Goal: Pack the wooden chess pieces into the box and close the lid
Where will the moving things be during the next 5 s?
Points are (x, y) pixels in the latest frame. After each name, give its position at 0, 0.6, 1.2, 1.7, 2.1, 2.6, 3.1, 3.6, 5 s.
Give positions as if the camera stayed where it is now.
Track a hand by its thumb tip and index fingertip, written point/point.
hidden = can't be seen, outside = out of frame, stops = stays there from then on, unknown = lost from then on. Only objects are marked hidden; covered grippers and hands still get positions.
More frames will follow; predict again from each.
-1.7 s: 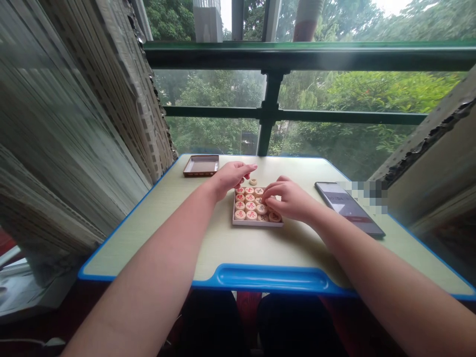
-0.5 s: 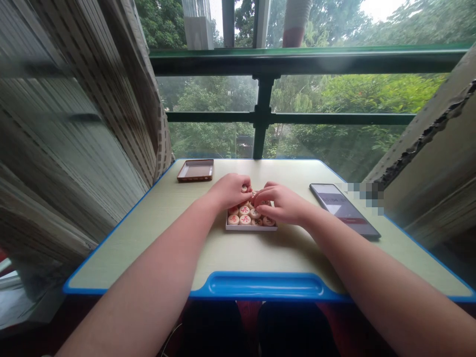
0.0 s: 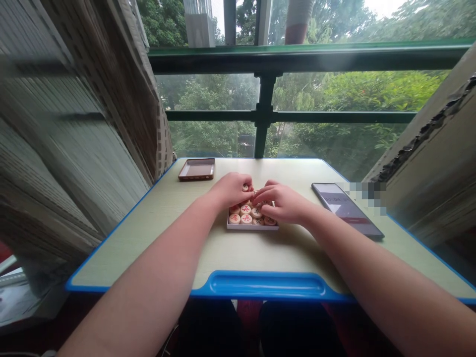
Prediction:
round wooden chess piece: hidden hidden (249, 178) (256, 181) (259, 185) (257, 198) stops
left hand: (252, 193)/(248, 192) (253, 190)/(247, 189) (251, 180)/(255, 179) (257, 189)/(252, 173) (258, 193)/(257, 183) (237, 181)/(244, 181) (241, 184)/(247, 184) (245, 191)/(252, 196) (240, 187)/(246, 191)
right hand: (263, 205)/(253, 210) (267, 197)/(257, 204) (265, 187)/(257, 185) (262, 186)/(255, 180) (260, 191)/(258, 185) (256, 202)/(256, 196) (262, 199)/(255, 199) (260, 200)/(255, 199) (260, 210)/(256, 208)

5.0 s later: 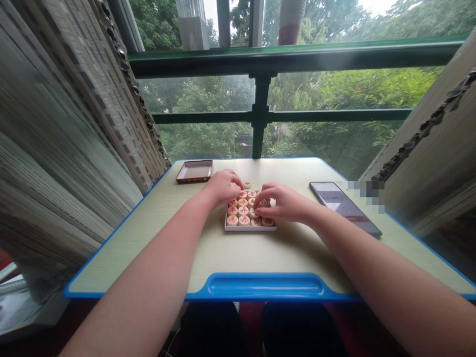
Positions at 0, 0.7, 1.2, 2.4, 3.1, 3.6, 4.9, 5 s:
round wooden chess piece: (247, 185) (247, 185) (247, 185) hidden (257, 185) (263, 195) hidden hidden
left hand: (237, 188)/(244, 192) (236, 190)/(244, 192) (234, 190)/(242, 193) (228, 186)/(230, 185) (259, 187)/(255, 186) (255, 182)/(250, 184) (254, 185)/(249, 189) (253, 186)/(249, 189)
right hand: (257, 210)/(254, 208) (258, 211)/(254, 210) (262, 190)/(258, 191) (266, 181)/(260, 187) (260, 189)/(254, 182) (265, 191)/(259, 192) (263, 222)/(253, 217) (263, 222)/(252, 217)

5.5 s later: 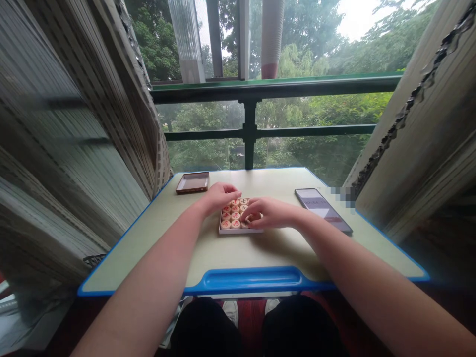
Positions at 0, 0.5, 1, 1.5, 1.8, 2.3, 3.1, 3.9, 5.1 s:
shallow chess box base: (239, 218) (239, 218) (240, 216) (241, 213) (242, 212) (242, 212) (242, 212) (242, 212) (242, 208)
left hand: (243, 194)/(240, 198) (239, 192)/(236, 194) (230, 193)/(229, 196) (238, 199)/(237, 197) (235, 204)/(239, 203) (240, 207)/(238, 205) (237, 202)/(240, 201) (224, 196)/(234, 196) (229, 191)/(228, 190)
right hand: (254, 224)/(241, 224) (249, 230)/(236, 195) (253, 235)/(244, 196) (249, 223)/(245, 201) (248, 208)/(246, 206) (245, 209)/(245, 206) (252, 202)/(247, 202) (258, 195)/(255, 192) (253, 224)/(248, 185)

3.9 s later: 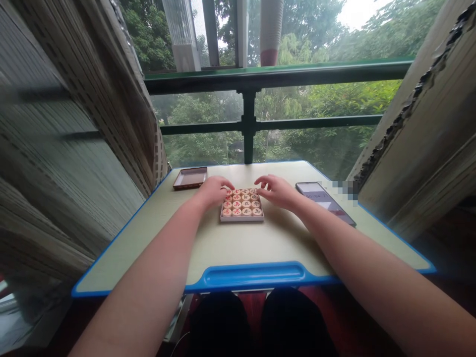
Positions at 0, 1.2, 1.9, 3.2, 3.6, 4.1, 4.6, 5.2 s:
shallow chess box base: (242, 206) (242, 203) (239, 205) (232, 197) (231, 198) (233, 208) stops
printed chess box lid: (190, 178) (190, 178) (190, 178) (190, 178) (190, 178) (189, 179) (206, 168) (234, 164)
left hand: (223, 192)/(234, 191) (228, 186)/(227, 185) (224, 182)/(225, 186) (221, 184)/(225, 179) (218, 183)/(223, 178) (206, 187)/(206, 178) (213, 178)/(216, 176) (207, 166)/(209, 162)
right hand: (258, 190)/(254, 187) (254, 219)/(248, 180) (254, 223)/(247, 183) (248, 208)/(247, 181) (245, 208)/(247, 180) (244, 196)/(249, 176) (247, 193)/(250, 177) (254, 182)/(263, 160)

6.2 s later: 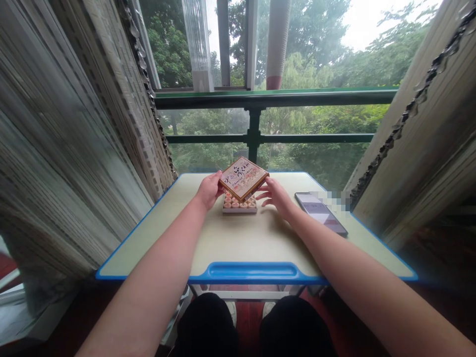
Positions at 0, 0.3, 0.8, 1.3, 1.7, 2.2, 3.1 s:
printed chess box lid: (243, 178) (242, 186) (238, 193) (238, 194) (239, 194) (240, 196) (241, 199)
right hand: (266, 176)/(259, 181) (259, 184)/(255, 183) (249, 202)/(251, 191) (248, 204)/(249, 200) (250, 201)/(254, 201) (255, 200)/(255, 202) (255, 203)/(261, 207)

